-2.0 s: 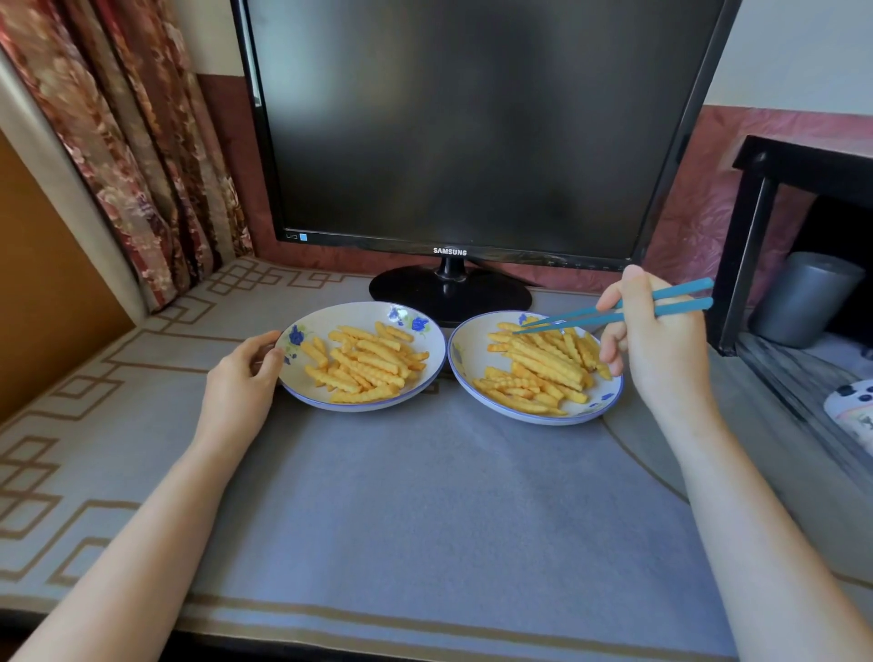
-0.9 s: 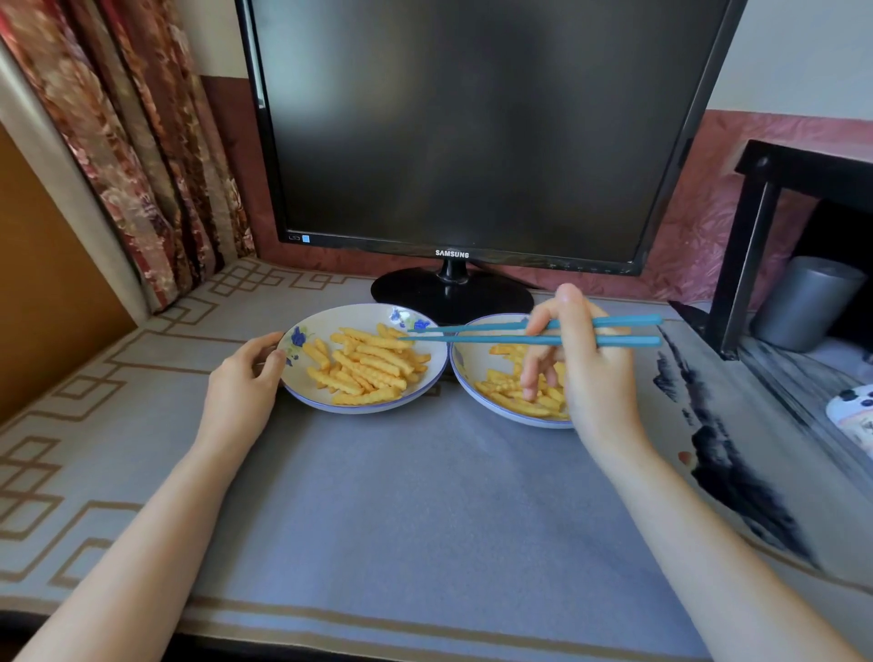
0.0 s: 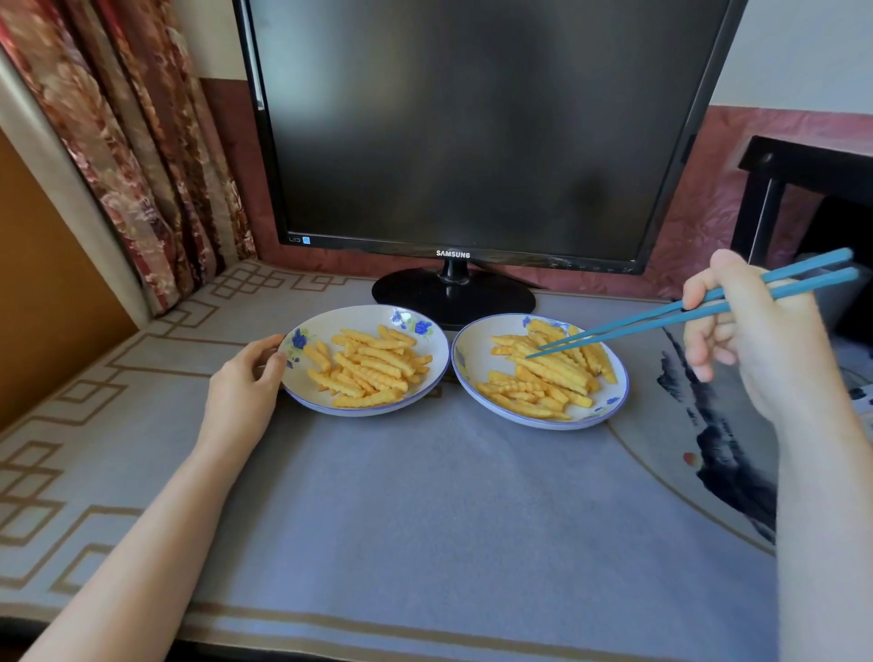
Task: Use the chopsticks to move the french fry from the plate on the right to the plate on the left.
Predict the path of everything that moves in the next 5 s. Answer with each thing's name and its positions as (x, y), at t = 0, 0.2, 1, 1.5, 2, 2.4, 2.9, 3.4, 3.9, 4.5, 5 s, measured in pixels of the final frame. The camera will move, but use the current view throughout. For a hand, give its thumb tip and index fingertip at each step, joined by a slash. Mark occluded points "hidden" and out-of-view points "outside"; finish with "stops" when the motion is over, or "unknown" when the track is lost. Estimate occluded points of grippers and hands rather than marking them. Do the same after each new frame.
blue chopsticks: (693, 308) (688, 310) (620, 318) (617, 313) (516, 351) (617, 312) (656, 309) (657, 309) (621, 320) (635, 309) (500, 337)
crinkle-cut french fry: (529, 351) (529, 351) (471, 350) (448, 324) (394, 349) (407, 356) stops
crinkle-cut french fry: hidden hidden hidden hidden hidden (508, 341) (508, 341) (510, 341) (496, 353) (473, 314) (390, 331)
right hand: (723, 254)/(693, 298) (716, 252)/(688, 303) (641, 265)/(619, 314) (653, 258)/(622, 315) (533, 307)/(510, 354) (651, 265)/(617, 308) (685, 258)/(654, 303) (693, 253)/(661, 304) (643, 266)/(619, 314) (673, 254)/(639, 306) (524, 297)/(504, 340)

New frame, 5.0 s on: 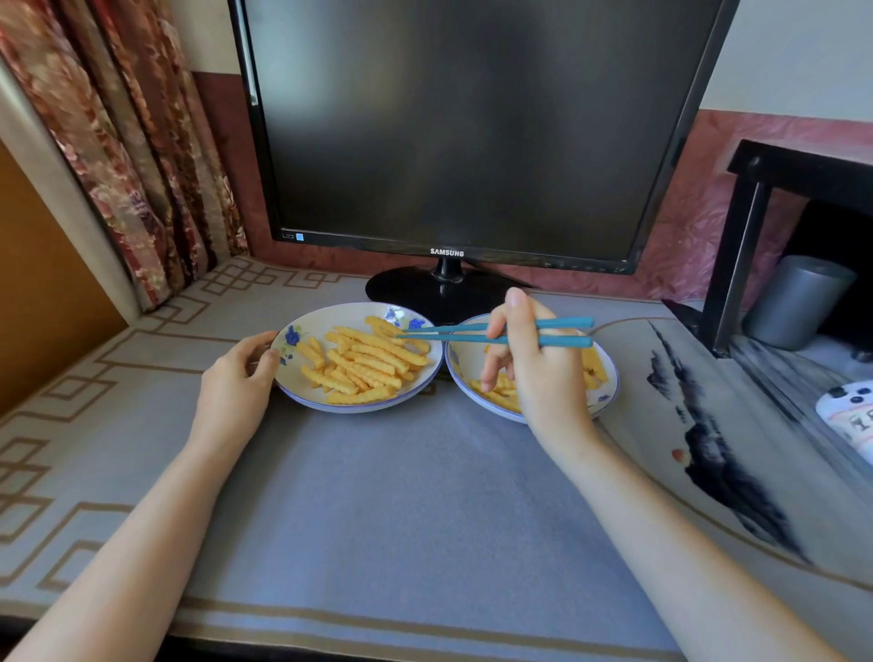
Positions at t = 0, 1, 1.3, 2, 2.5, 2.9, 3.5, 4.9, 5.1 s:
blue chopsticks: (494, 334) (602, 318) (605, 315) (456, 363) (579, 315) (612, 315) (590, 320) (473, 307) (456, 312)
crinkle-cut french fry: (499, 338) (500, 338) (498, 327) (335, 374) stops
crinkle-cut french fry: hidden hidden hidden hidden (502, 348) (502, 348) (487, 345) (370, 320) (363, 328)
right hand: (518, 294)/(498, 337) (623, 271)/(598, 315) (632, 266)/(603, 316) (484, 313)/(461, 365) (601, 264)/(577, 312) (631, 268)/(607, 311) (613, 270)/(589, 318) (504, 263)/(480, 307) (485, 272)/(459, 311)

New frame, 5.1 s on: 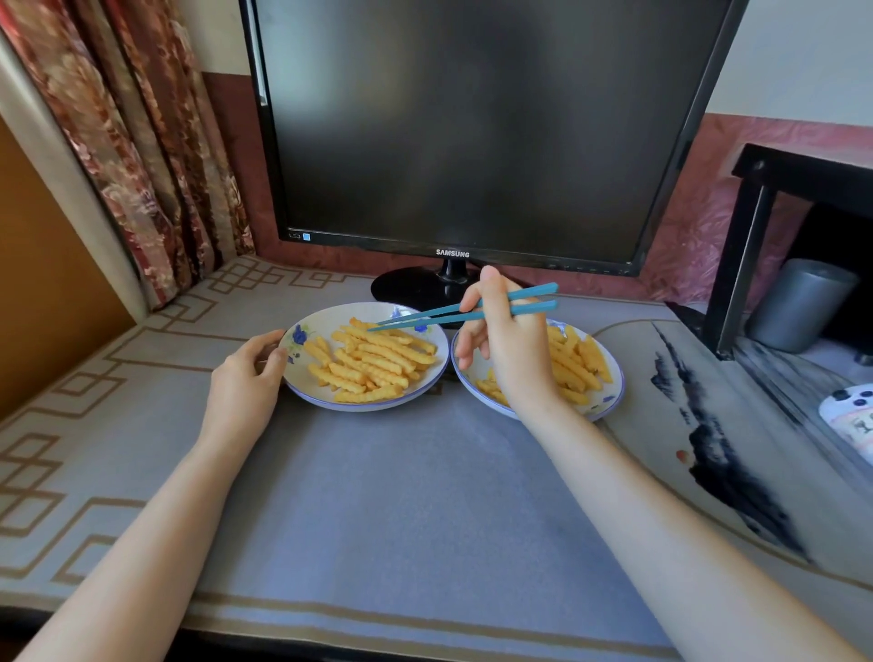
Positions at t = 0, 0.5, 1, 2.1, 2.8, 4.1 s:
blue chopsticks: (464, 313) (612, 302) (622, 300) (498, 320) (649, 296) (490, 340)
crinkle-cut french fry: hidden (515, 340) (514, 339) (371, 324) hidden hidden
crinkle-cut french fry: hidden hidden hidden hidden (545, 329) (365, 347)
right hand: (493, 273)/(466, 311) (639, 257)/(615, 295) (639, 257)/(615, 293) (537, 277)/(511, 320) (677, 253)/(646, 291) (523, 295)/(498, 342)

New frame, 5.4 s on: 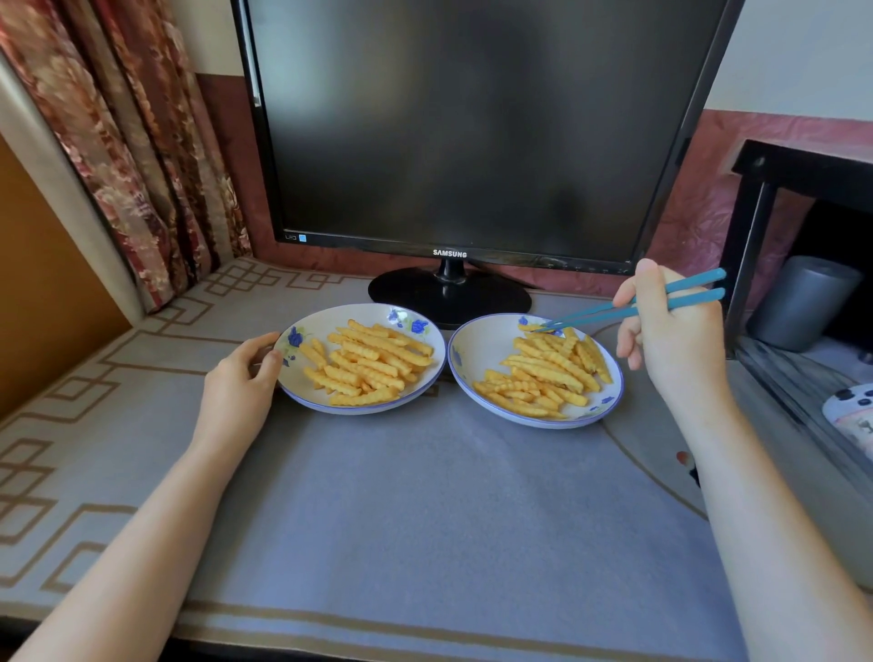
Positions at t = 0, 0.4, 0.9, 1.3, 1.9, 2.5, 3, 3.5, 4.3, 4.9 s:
blue chopsticks: (633, 306) (631, 307) (507, 333) (540, 317) (673, 300) (657, 305) (596, 312) (602, 318) (508, 341) (635, 313)
crinkle-cut french fry: (536, 329) (530, 329) (379, 332) hidden hidden hidden hidden hidden hidden hidden
crinkle-cut french fry: hidden hidden hidden hidden (526, 343) (525, 347) (487, 356) (479, 357) (377, 366) (378, 367)
right hand: (651, 260)/(621, 303) (656, 259)/(626, 306) (540, 291)/(516, 332) (578, 272)/(550, 313) (702, 250)/(673, 289) (674, 246)/(652, 300) (613, 259)/(593, 310) (621, 264)/(603, 314) (537, 292)/(518, 341) (663, 253)/(643, 303)

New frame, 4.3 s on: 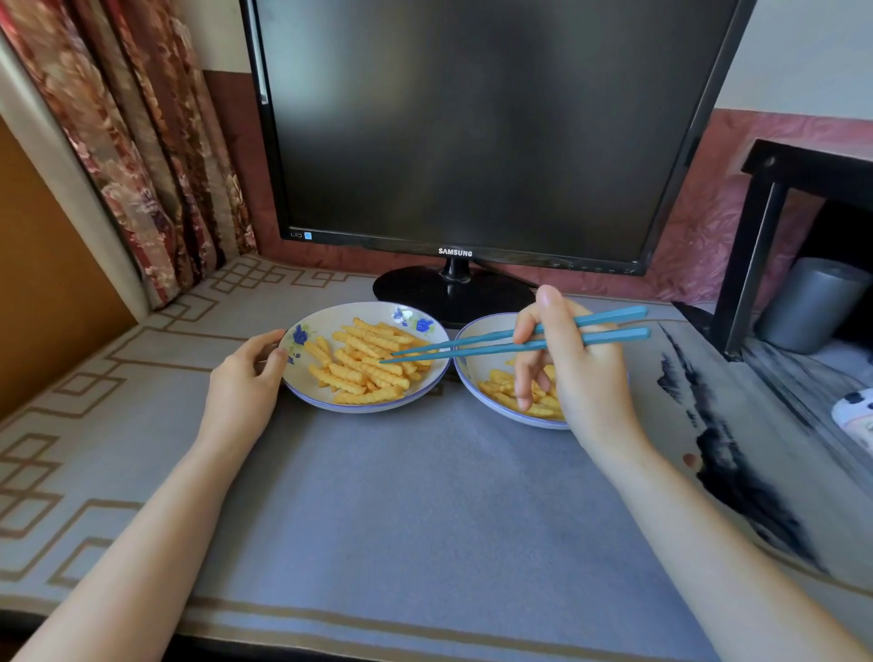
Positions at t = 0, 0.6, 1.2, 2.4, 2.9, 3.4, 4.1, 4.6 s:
blue chopsticks: (514, 341) (643, 314) (662, 319) (619, 300) (675, 302) (654, 308) (619, 300) (503, 326)
crinkle-cut french fry: hidden hidden hidden (558, 340) (558, 340) (557, 340) (484, 300) (406, 322)
right hand: (544, 292)/(525, 341) (673, 253)/(651, 303) (692, 247)/(675, 304) (656, 253)/(628, 294) (700, 250)/(665, 292) (672, 260)/(641, 303) (667, 257)/(629, 301) (531, 291)/(509, 330)

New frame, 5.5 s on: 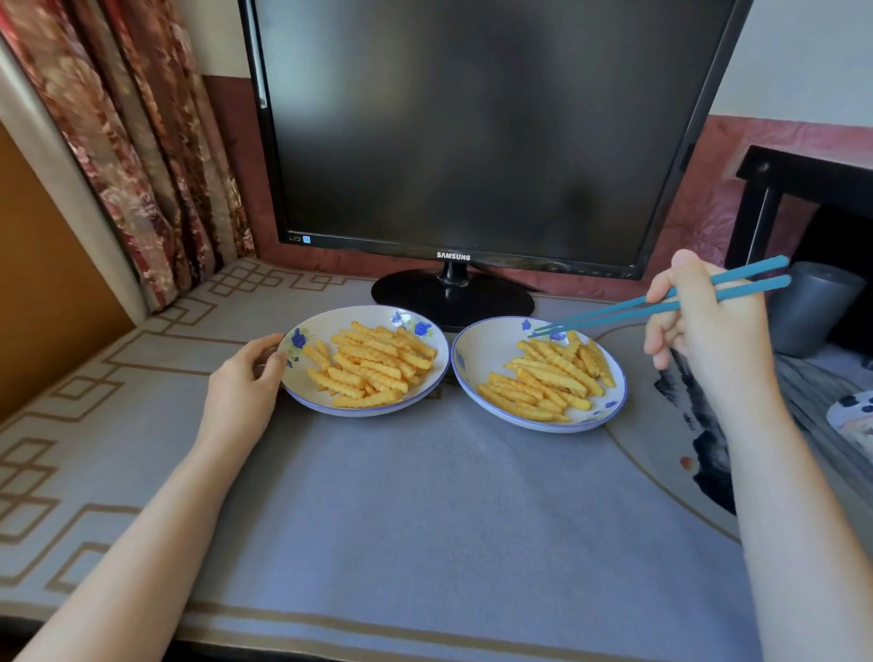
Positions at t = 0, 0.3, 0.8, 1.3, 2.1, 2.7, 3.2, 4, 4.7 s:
blue chopsticks: (660, 304) (691, 307) (677, 301) (625, 314) (608, 304) (425, 306) (478, 294) (662, 309) (552, 287)
crinkle-cut french fry: (543, 347) (544, 347) (539, 341) (510, 352) (460, 322) (330, 331) (324, 345) stops
crinkle-cut french fry: hidden hidden hidden hidden (533, 349) hidden hidden (536, 347) (420, 303)
right hand: (682, 260)/(659, 297) (716, 253)/(691, 297) (715, 246)/(682, 294) (646, 262)/(625, 309) (647, 252)/(622, 303) (439, 257)/(425, 306) (502, 244)/(483, 292) (680, 263)/(654, 303) (596, 237)/(568, 283)

